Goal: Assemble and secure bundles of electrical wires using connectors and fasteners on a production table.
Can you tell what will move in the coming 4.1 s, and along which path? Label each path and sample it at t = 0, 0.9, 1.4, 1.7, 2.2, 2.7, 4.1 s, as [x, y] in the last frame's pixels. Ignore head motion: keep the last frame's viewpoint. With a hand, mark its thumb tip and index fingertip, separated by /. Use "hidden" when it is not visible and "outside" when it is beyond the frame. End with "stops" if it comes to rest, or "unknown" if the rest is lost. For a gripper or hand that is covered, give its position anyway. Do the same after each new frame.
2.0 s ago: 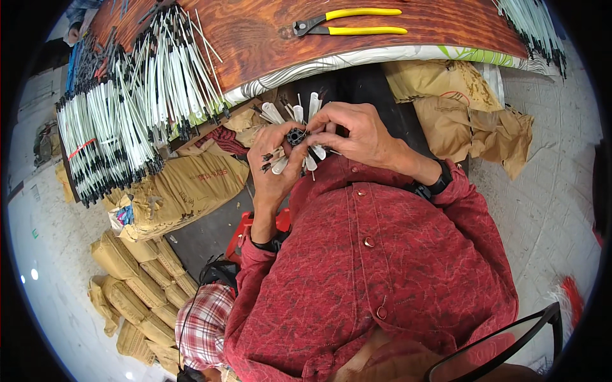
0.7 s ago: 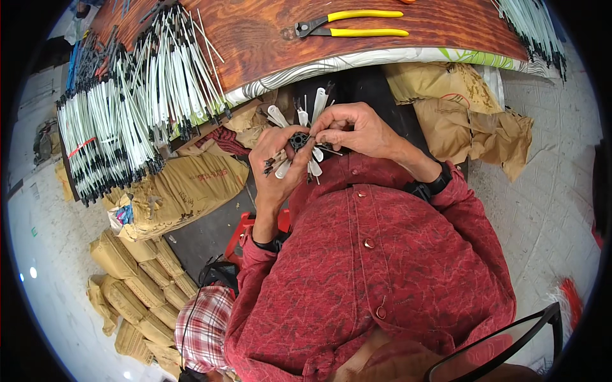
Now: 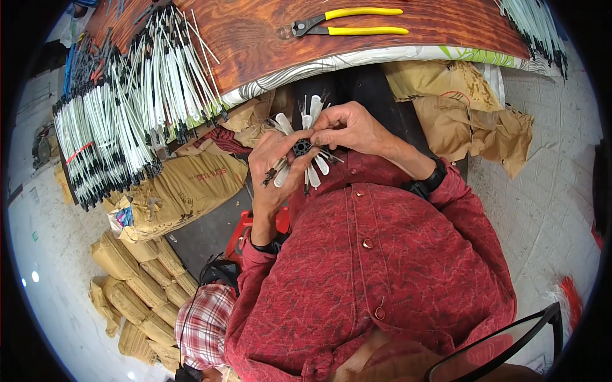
left hand: [315, 153]/[310, 134] [312, 149]/[304, 129] [313, 154]/[308, 131] [309, 154]/[305, 125] [298, 161]/[301, 131] [301, 156]/[300, 130] [314, 152]/[312, 138]
right hand: [314, 139]/[315, 140] [311, 136]/[313, 137] [306, 140]/[312, 142] [306, 135]/[313, 137] [308, 139]/[311, 140] [309, 139]/[311, 141] [325, 143]/[328, 135]

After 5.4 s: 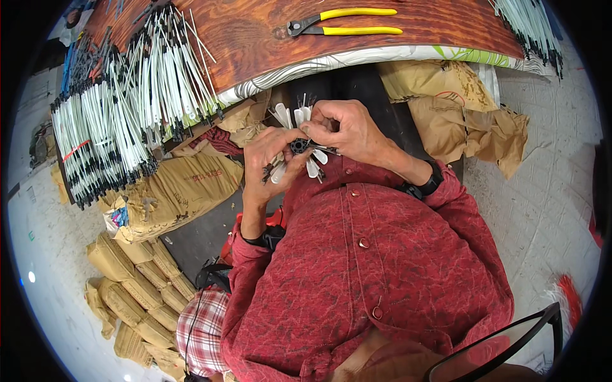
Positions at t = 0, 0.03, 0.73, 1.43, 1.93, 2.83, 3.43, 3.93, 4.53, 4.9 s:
yellow-handled pliers: [335, 23] [335, 23] [335, 23] [335, 23] [335, 23] [368, 86] [345, 137] [344, 131] [345, 137] [345, 143]
left hand: [310, 154]/[303, 138] [310, 153]/[303, 138] [303, 143]/[298, 132] [306, 147]/[299, 131] [308, 147]/[300, 135] [305, 153]/[297, 141] [306, 153]/[301, 139] [306, 153]/[302, 136] [309, 156]/[304, 136] [308, 162]/[304, 141]
right hand: [305, 128]/[317, 128] [304, 128]/[316, 128] [306, 129]/[314, 130] [314, 136]/[312, 128] [317, 134]/[315, 128] [369, 115]/[377, 112] [372, 144]/[351, 136] [372, 134]/[355, 123] [366, 147]/[358, 134] [355, 155]/[358, 138]

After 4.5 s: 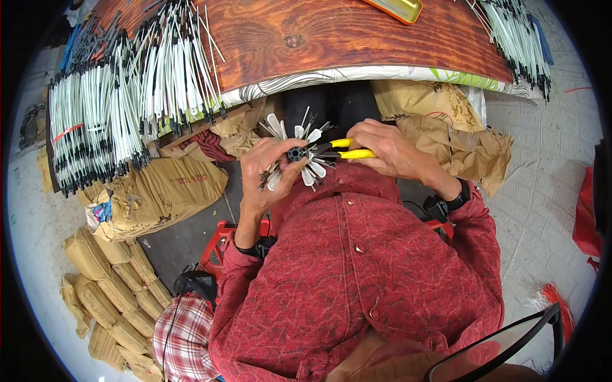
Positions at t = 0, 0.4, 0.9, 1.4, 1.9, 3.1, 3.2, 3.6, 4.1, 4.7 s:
yellow-handled pliers: [340, 149] [339, 154] [320, 154] [329, 146] [334, 144] [343, 150] [343, 151] [353, 165] [348, 151] [341, 157]
left hand: [305, 163]/[303, 144] [304, 169]/[303, 149] [293, 164]/[288, 145] [296, 157]/[290, 135] [285, 160]/[272, 137] [305, 159]/[301, 140] [305, 160]/[301, 140] [310, 167]/[313, 147] [303, 163]/[301, 142] [299, 167]/[299, 146]
right hand: [360, 160]/[353, 147] [349, 167]/[353, 151] [319, 164]/[329, 153] [328, 154]/[337, 144] [333, 153]/[341, 143] [345, 161]/[354, 149] [346, 164]/[356, 155] [363, 181]/[367, 180] [367, 171]/[368, 137] [366, 176]/[360, 159]

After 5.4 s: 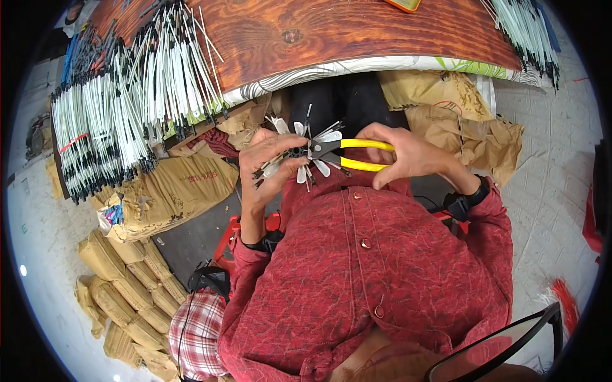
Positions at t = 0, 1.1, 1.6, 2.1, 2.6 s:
right hand: [371, 171]/[361, 152] [360, 167]/[351, 145] [367, 164]/[369, 150] [374, 152]/[372, 140] [353, 160]/[354, 171]

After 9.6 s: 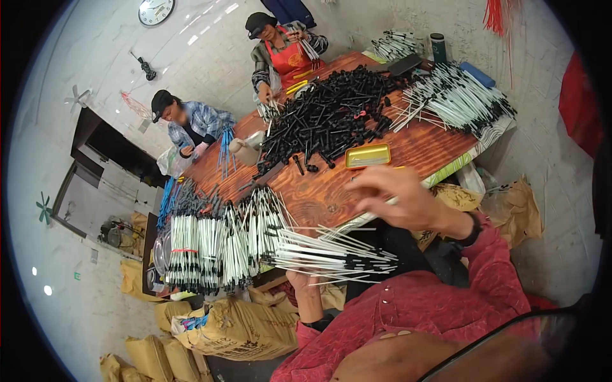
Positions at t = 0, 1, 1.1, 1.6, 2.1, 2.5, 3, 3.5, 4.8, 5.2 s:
white umbrella rib assembly with black hub: [330, 256] [303, 241] [296, 237] [329, 217] [250, 219] [260, 220] [272, 217] [283, 220] [273, 224] [273, 224]
pile of white umbrella rib assemblies: [251, 234] [251, 234] [251, 234] [251, 234] [251, 234] [251, 234] [262, 234] [271, 233] [267, 238] [267, 238]
left hand: [295, 256]/[297, 242] [290, 256]/[323, 235] [286, 264]/[315, 240] [337, 267]/[329, 238] [260, 252]/[247, 242] [247, 256]/[238, 248] [265, 253]/[254, 236] [262, 258]/[251, 243] [226, 249]/[222, 246] [234, 273]/[237, 275]
right hand: [362, 214]/[354, 187] [307, 221]/[275, 216] [308, 216]/[280, 212] [332, 218]/[328, 207] [314, 211]/[312, 199] [298, 199]/[301, 191] [287, 211]/[288, 193] [308, 204]/[295, 192] [290, 188]/[293, 194] [284, 184]/[288, 196]

